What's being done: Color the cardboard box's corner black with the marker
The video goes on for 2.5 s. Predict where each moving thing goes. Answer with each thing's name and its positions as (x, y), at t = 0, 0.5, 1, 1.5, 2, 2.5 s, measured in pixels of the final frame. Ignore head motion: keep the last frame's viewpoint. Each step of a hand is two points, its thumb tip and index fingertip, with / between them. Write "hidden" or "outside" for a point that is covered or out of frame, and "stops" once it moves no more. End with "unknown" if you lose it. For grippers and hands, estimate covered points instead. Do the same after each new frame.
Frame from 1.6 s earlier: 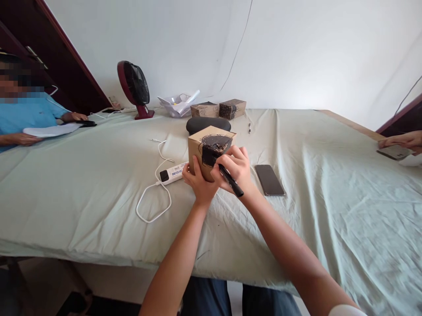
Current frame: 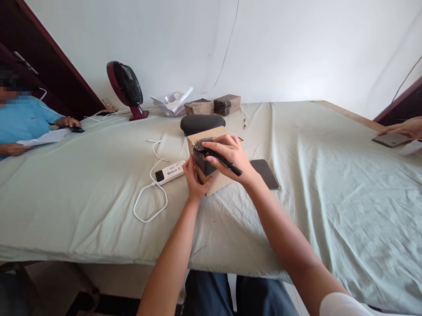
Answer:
cardboard box with black-colored corner: (210, 159) (204, 156) (214, 154) stops
black marker: (223, 161) (250, 163) (253, 171) (237, 193) (231, 202) (235, 204)
black marker cap: hidden (239, 168) (245, 162) (215, 175) (212, 177) (222, 182)
left hand: (213, 177)/(191, 156) (201, 170)/(181, 154) (207, 170)/(192, 153) (212, 172)/(212, 174) (209, 173)/(211, 179) (219, 177)/(222, 185)
right hand: (205, 158)/(201, 146) (241, 160)/(242, 157) (247, 169)/(248, 164) (224, 194)/(223, 185) (220, 205)/(215, 195) (224, 196)/(215, 192)

